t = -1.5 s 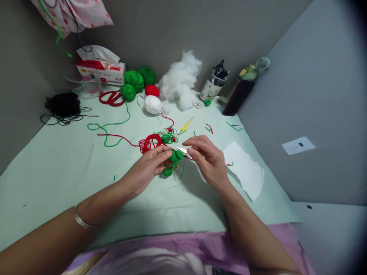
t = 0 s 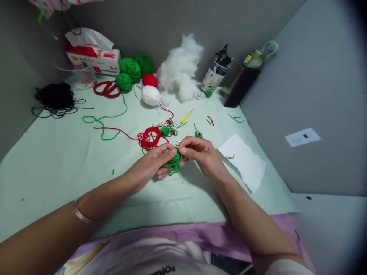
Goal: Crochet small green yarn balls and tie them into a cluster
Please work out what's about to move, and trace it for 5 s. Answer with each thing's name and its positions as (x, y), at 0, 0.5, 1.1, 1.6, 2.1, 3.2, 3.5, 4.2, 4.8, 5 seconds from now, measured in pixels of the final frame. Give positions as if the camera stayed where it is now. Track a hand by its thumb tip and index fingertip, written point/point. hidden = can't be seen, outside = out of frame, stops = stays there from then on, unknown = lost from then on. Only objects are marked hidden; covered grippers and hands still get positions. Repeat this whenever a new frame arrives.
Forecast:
green crocheted cluster: (173, 162) (174, 164) (169, 158) (168, 149) (168, 149) (168, 149) (170, 150) stops
metal yarn needle: (178, 149) (190, 137) (193, 140) (182, 144) (211, 135) (176, 151) (176, 152) stops
left hand: (179, 150)/(177, 158) (182, 157)/(178, 166) (178, 151)/(181, 149) (173, 146)/(174, 140) (174, 148)/(174, 141) (173, 149)/(173, 140) (175, 155)/(173, 144) (174, 157)/(172, 147) (176, 158)/(172, 148) (176, 156)/(171, 145)
right hand: (177, 151)/(180, 153) (192, 135)/(193, 141) (198, 136)/(198, 136) (188, 144)/(186, 149) (211, 131)/(211, 136) (178, 153)/(175, 155) (176, 152)/(179, 156) (174, 152)/(179, 156) (176, 152)/(179, 155) (177, 153)/(179, 155)

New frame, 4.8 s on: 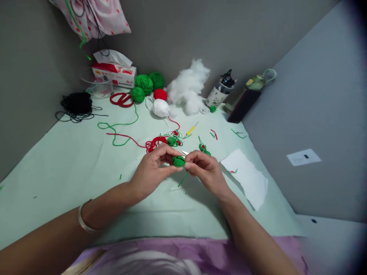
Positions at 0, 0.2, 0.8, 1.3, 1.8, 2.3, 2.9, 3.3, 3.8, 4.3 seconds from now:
green crocheted cluster: (179, 162) (178, 162) (178, 162) (180, 160) (178, 157) (175, 164) (177, 176) (177, 178) (174, 183) (172, 176)
metal yarn needle: (185, 163) (185, 164) (184, 164) (186, 163) (185, 163) (189, 157) (191, 157) (187, 163) (195, 150) (205, 145)
left hand: (184, 168)/(180, 159) (184, 167)/(180, 156) (184, 169)/(177, 158) (184, 162)/(181, 154) (185, 163)/(182, 152) (181, 154)/(185, 160) (188, 165)/(187, 175) (187, 166)/(190, 174) (188, 172)/(188, 176) (180, 162)/(185, 163)
right hand: (184, 163)/(186, 166) (185, 164)/(186, 166) (184, 163)/(186, 165) (187, 163)/(187, 164) (186, 164)/(188, 166) (190, 156)/(190, 163) (191, 153)/(193, 158) (187, 157)/(187, 161) (198, 148)/(199, 152) (206, 140)/(209, 143)

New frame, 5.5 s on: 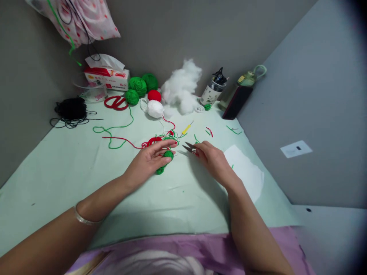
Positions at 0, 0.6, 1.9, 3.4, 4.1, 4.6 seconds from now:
green crocheted cluster: (166, 159) (170, 160) (173, 156) (174, 161) (166, 162) (168, 194)
orange thread snips: (195, 150) (186, 160) hidden (194, 161) stops
metal yarn needle: hidden hidden hidden hidden (179, 154) (169, 158)
left hand: (174, 158)/(176, 143) (174, 166)/(181, 147) (170, 149)/(169, 136) (178, 165)/(173, 155) (174, 155)/(175, 164) (181, 186)/(176, 197)
right hand: (198, 150)/(192, 152) (180, 160)/(179, 167) (175, 157)/(174, 162) (182, 159)/(179, 163) (191, 149)/(192, 146) (187, 151)/(185, 153)

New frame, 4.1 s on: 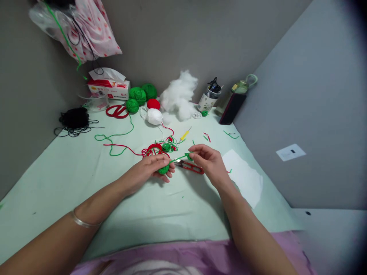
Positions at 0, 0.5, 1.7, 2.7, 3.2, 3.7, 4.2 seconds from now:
green crocheted cluster: (165, 168) (167, 199) (172, 183) stops
small green crocheted ball with tail: (204, 155) (204, 155) (204, 155) (200, 152) (199, 151) (185, 158) hidden
metal yarn needle: (177, 160) (168, 163) (169, 160) (169, 160) (173, 160) (176, 175) hidden
left hand: (172, 161)/(174, 169) (179, 191)/(175, 202) (169, 159)/(166, 159) (165, 162)/(167, 162) (171, 159)/(170, 162) (177, 169)/(176, 173) (176, 166)/(176, 171)
right hand: (189, 154)/(190, 152) (185, 157)/(184, 158) (171, 163)/(173, 165) (189, 148)/(191, 150) (200, 155)/(194, 148) (186, 161)/(179, 154) (175, 163)/(174, 165)

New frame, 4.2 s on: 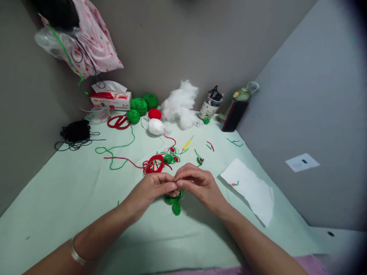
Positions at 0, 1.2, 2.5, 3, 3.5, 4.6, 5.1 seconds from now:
small green crocheted ball with tail: hidden (183, 177) (179, 189) hidden hidden hidden hidden
left hand: (179, 184)/(179, 188) (181, 187)/(177, 200) (169, 175)/(175, 176) (168, 176)/(175, 176) (167, 175)/(174, 173) (168, 176)/(177, 170) (167, 178)/(179, 170)
right hand: (178, 181)/(177, 182) (182, 169)/(184, 175) (175, 175)/(174, 179) (174, 175)/(173, 181) (173, 175)/(173, 183) (175, 173)/(176, 179) (176, 173)/(177, 179)

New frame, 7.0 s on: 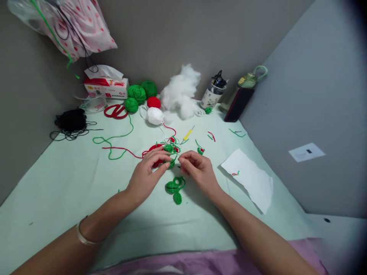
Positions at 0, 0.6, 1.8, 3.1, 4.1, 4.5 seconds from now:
right hand: (179, 157)/(180, 162) (179, 158)/(178, 163) (175, 173)/(173, 179) (178, 163)/(175, 166) (172, 166)/(173, 173) (171, 166)/(172, 172)

